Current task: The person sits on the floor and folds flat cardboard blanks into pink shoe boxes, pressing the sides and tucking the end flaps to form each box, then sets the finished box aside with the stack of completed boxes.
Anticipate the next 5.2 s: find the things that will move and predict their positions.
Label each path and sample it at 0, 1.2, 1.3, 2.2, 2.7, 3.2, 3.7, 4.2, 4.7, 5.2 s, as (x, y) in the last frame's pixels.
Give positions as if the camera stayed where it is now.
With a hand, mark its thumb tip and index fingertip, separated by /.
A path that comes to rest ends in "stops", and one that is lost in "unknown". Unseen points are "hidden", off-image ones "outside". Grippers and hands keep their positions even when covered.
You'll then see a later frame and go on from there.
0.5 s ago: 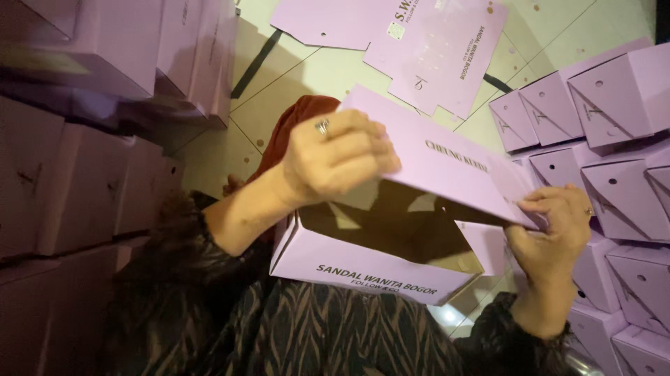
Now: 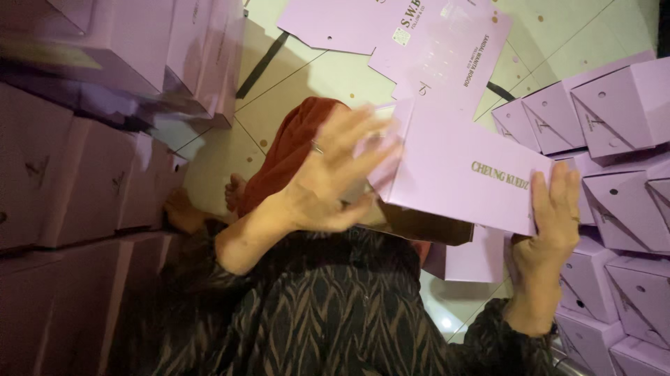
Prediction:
pink shoe box with hinged lid: (445, 183) (429, 144) (426, 147) (417, 168) (421, 150) (419, 139) (421, 143) (420, 156) (423, 161) (413, 164)
left hand: (382, 192)/(388, 148) (337, 148)/(338, 117) (340, 144)/(337, 116) (340, 163)/(313, 78) (371, 108)/(380, 36) (374, 79)/(366, 29) (375, 92)/(363, 38) (351, 136)/(377, 62) (334, 138)/(379, 64) (333, 127)/(353, 80)
right hand: (520, 194)/(535, 172) (554, 173)/(541, 122) (545, 180)/(535, 136) (526, 217)/(514, 178) (547, 191)/(544, 163) (475, 197)/(499, 175) (460, 209)/(470, 186) (474, 206)/(477, 201) (556, 224)/(581, 195) (470, 221)/(502, 162)

